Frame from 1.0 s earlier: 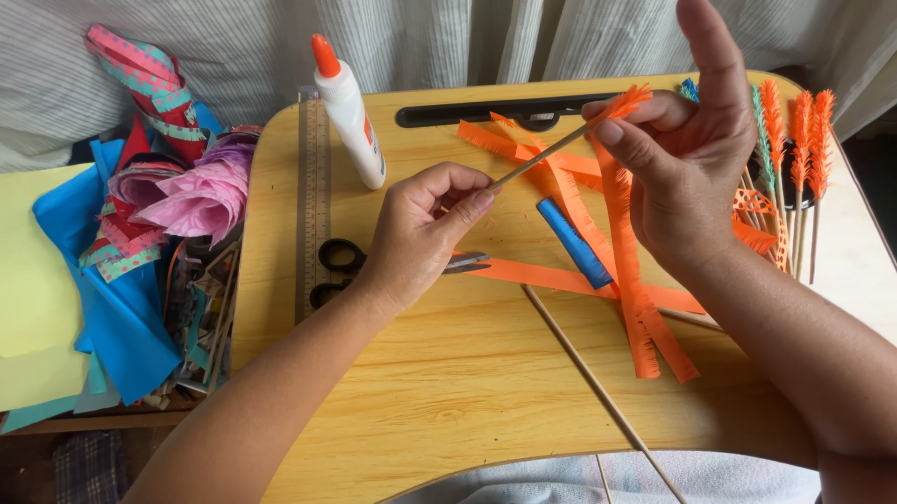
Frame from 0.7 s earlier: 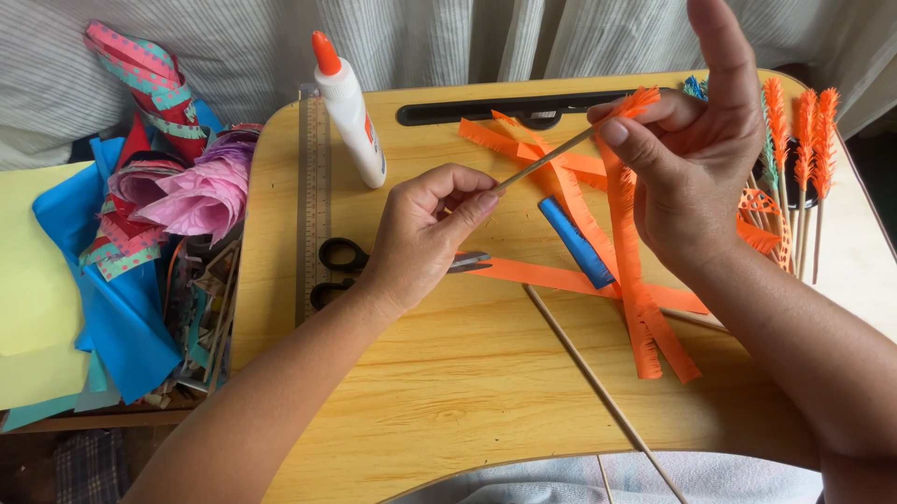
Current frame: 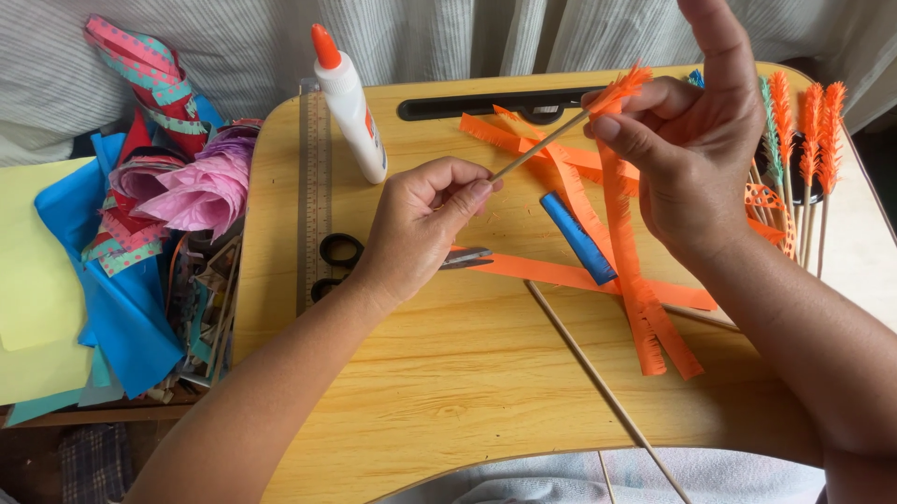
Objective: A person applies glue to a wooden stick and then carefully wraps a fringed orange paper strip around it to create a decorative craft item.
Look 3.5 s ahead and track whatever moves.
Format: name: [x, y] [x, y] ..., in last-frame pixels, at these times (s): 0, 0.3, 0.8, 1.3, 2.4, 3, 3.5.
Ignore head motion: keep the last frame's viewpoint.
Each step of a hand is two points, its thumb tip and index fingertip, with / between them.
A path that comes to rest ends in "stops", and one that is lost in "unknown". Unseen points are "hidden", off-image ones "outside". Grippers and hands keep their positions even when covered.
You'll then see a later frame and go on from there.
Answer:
wooden stick with orange fringed tip: [552, 137] [553, 139] [548, 138] [563, 148] [587, 177] [585, 179] [578, 179]
fringed orange paper strip: [621, 231] [618, 230] [623, 230] [618, 231] [636, 241] [618, 240] [606, 246]
left hand: [487, 187]/[493, 195] [487, 186]/[492, 200] [485, 185]/[489, 187] [497, 200]/[505, 200] [526, 238]/[538, 248] [528, 237]/[540, 242] [526, 234]/[533, 232]
right hand: [594, 122]/[687, 1] [589, 125]/[687, 0] [591, 125]/[688, 8] [631, 126]/outside [649, 141]/outside [642, 149]/outside [634, 137]/outside

